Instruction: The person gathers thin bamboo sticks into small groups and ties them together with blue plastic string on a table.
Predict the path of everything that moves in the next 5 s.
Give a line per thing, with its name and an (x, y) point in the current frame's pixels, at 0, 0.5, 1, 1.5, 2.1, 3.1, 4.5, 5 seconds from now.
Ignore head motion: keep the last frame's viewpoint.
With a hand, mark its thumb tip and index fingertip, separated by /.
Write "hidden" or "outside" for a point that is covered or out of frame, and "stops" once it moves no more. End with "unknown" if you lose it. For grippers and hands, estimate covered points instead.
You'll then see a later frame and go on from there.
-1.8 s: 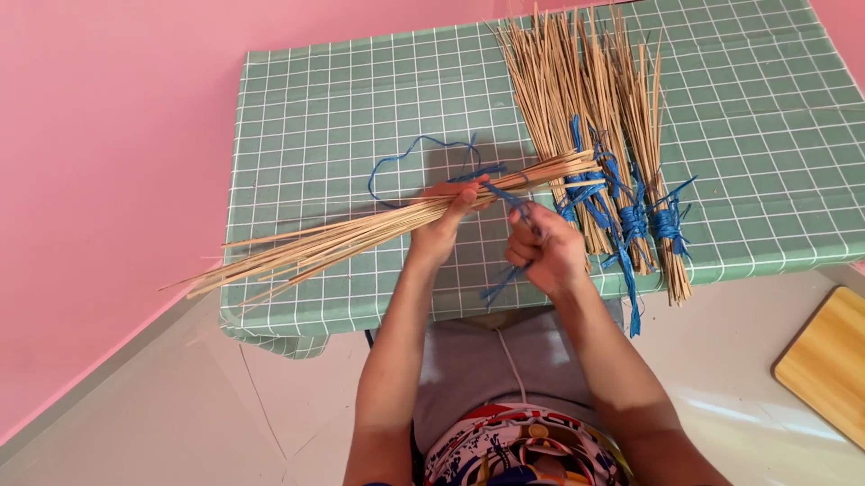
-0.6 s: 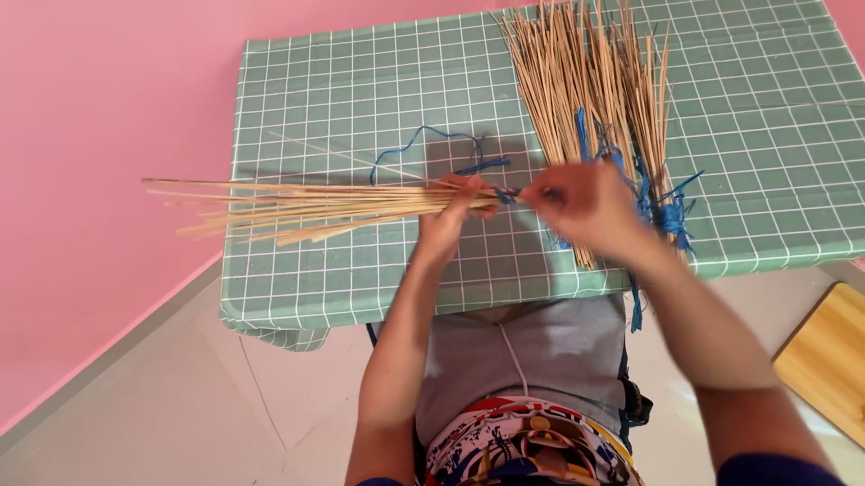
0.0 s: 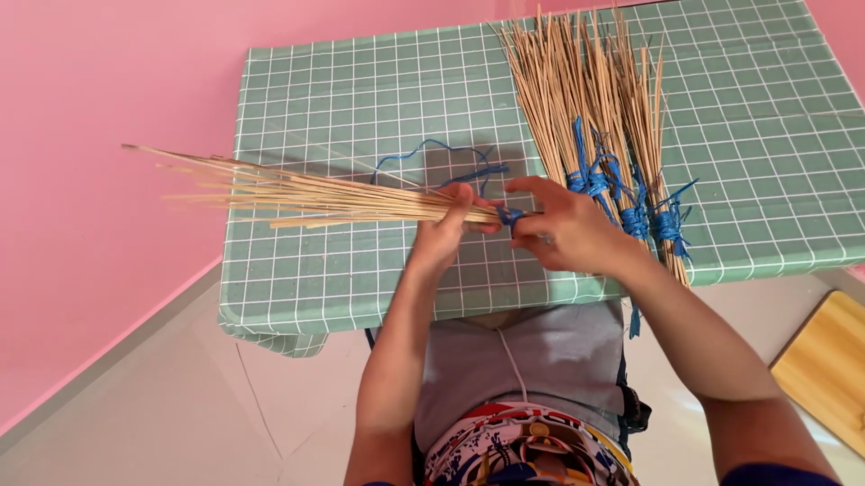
bundle of thin bamboo sticks: (385, 203) (388, 198) (400, 145) (386, 188) (394, 221) (405, 211) (391, 212) (403, 201)
long blue plastic string: (508, 215) (514, 214) (523, 170) (508, 201) (502, 216) (492, 198) (504, 194) (499, 175)
left hand: (463, 185)/(477, 203) (475, 196)/(492, 197) (476, 210)/(468, 199) (480, 198)/(496, 183) (491, 208)/(505, 203) (484, 199)/(483, 186) (460, 177)/(486, 183) (437, 171)/(468, 174)
right hand: (517, 246)/(521, 239) (537, 238)/(520, 239) (544, 204)/(533, 200) (525, 225)/(520, 227) (519, 241)/(512, 239) (510, 207)/(509, 206) (531, 212)/(532, 205) (531, 191)/(528, 186)

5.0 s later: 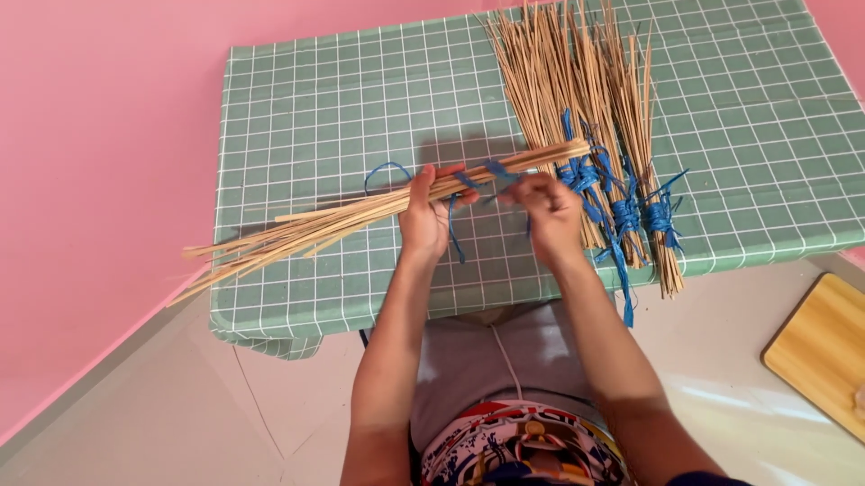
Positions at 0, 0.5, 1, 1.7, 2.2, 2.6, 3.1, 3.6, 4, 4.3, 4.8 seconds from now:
bundle of thin bamboo sticks: (392, 203) (396, 214) (397, 222) (396, 223) (399, 213) (399, 206) (419, 208) (374, 198) (338, 206) (346, 200) (387, 196)
long blue plastic string: (487, 173) (495, 174) (509, 188) (519, 191) (507, 198) (498, 201) (499, 203) (501, 173) (555, 128) (527, 163) (521, 159)
left hand: (425, 171)/(456, 172) (430, 177)/(459, 178) (446, 189)/(471, 191) (469, 189)/(493, 193) (452, 191)/(465, 180) (374, 195)/(377, 180) (374, 182)/(405, 211) (359, 172)/(384, 189) (290, 192)/(316, 203) (297, 193)/(325, 201) (335, 190)/(364, 199)
right hand: (519, 188)/(516, 183) (567, 196)/(567, 167) (623, 172)/(550, 181) (603, 170)/(555, 184) (582, 168)/(558, 195) (581, 170)/(562, 196) (571, 170)/(557, 191) (563, 188)/(562, 175) (688, 140)/(704, 131) (622, 172)/(654, 132) (447, 187)/(447, 173)

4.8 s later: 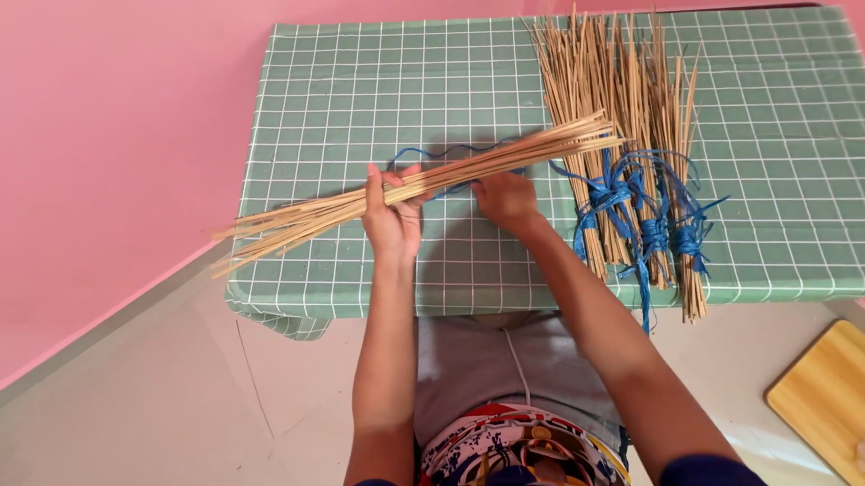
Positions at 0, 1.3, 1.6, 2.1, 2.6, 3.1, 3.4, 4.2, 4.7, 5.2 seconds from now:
bundle of thin bamboo sticks: (416, 185) (453, 201) (445, 218) (439, 210) (435, 219) (442, 223) (444, 225) (457, 230) (457, 228) (447, 224)
long blue plastic string: (551, 165) (549, 187) (554, 183) (540, 188) (556, 189) (538, 180) (545, 178) (534, 184) (531, 195) (539, 221)
left hand: (367, 173)/(394, 185) (431, 168)/(454, 188) (490, 206)/(488, 194) (479, 185)/(499, 189) (478, 195)/(501, 207) (475, 199)/(501, 212) (479, 201)/(503, 213) (489, 208)/(515, 219) (485, 204)/(513, 206) (493, 201)/(511, 210)
right hand: (473, 184)/(475, 170) (582, 187)/(568, 182) (572, 168)/(557, 196) (559, 208)/(545, 178) (543, 194)/(541, 196) (540, 200)/(534, 179) (548, 195)/(553, 180) (551, 201)/(572, 166) (555, 203)/(549, 182) (585, 190)/(565, 218)

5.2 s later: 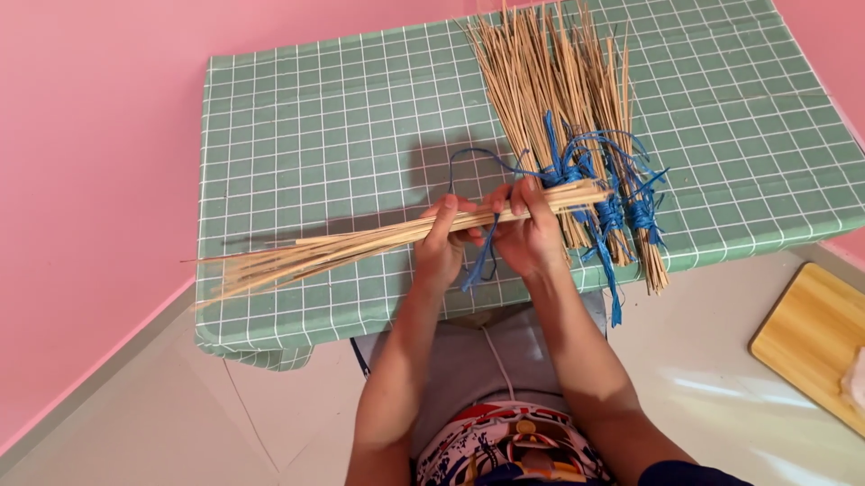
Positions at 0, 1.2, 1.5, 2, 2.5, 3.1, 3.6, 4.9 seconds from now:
bundle of thin bamboo sticks: (408, 232) (384, 235) (370, 237) (393, 235) (325, 230) (310, 229) (334, 225) (321, 220)
long blue plastic string: (496, 216) (478, 204) (484, 207) (480, 198) (437, 180) (479, 177) (488, 186) (433, 196)
left hand: (451, 203)/(470, 209) (469, 211)/(449, 208) (462, 205)/(445, 202) (450, 234)/(429, 229) (382, 218)/(361, 212) (379, 218)/(355, 212) (407, 209)/(384, 205) (418, 180)/(401, 182)
right hand: (534, 179)/(521, 209) (514, 237)/(514, 217) (525, 252)/(517, 241) (503, 156)/(494, 150) (565, 131)/(558, 114) (658, 101)/(684, 68) (531, 203)/(517, 170) (489, 267)/(456, 249)

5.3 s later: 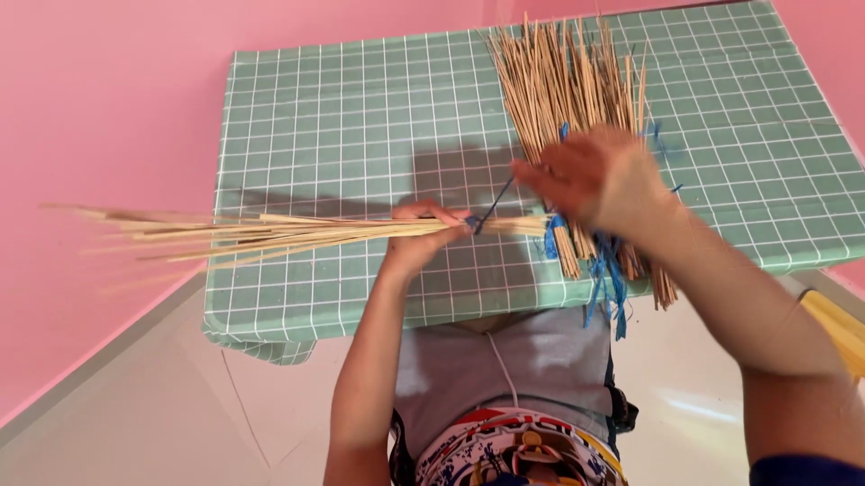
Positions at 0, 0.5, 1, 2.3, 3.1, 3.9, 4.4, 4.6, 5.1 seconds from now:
bundle of thin bamboo sticks: (345, 231) (329, 222) (370, 213) (394, 230) (375, 232) (348, 225) (356, 239) (354, 256) (374, 230)
long blue plastic string: (487, 213) (452, 184) (448, 182) (489, 234) (493, 241) (473, 190) (478, 195) (487, 223) (485, 201)
left hand: (465, 227)/(451, 224) (442, 182)/(429, 182) (442, 195)/(420, 193) (461, 235)/(441, 231) (476, 243)/(458, 240) (460, 201)/(447, 198) (462, 205)/(448, 207) (476, 226)/(464, 228) (466, 206)/(448, 204)
right hand: (528, 176)/(525, 168) (491, 248)/(482, 236) (497, 232)/(481, 223) (523, 178)/(514, 174) (539, 203)/(535, 190) (505, 253)/(483, 244) (500, 258)/(482, 243) (522, 229)/(514, 220) (495, 231)/(490, 220)

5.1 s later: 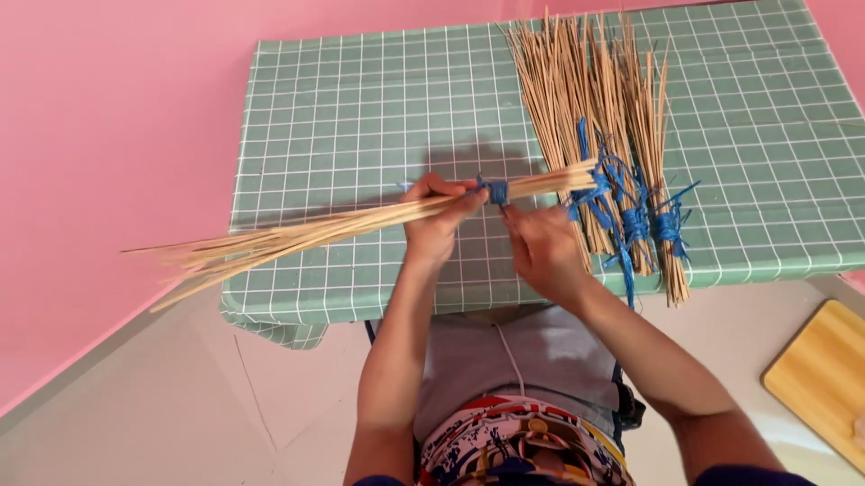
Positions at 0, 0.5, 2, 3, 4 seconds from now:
long blue plastic string: (496, 193) (505, 204) (492, 211) (484, 217) (482, 218)
left hand: (477, 197)/(459, 195) (491, 208)/(478, 200) (485, 221)/(482, 210) (479, 216)/(476, 201) (471, 212)/(473, 206)
right hand: (505, 223)/(500, 211) (523, 205)/(511, 190) (500, 204)/(496, 196) (492, 211)/(480, 203) (485, 206)/(484, 199)

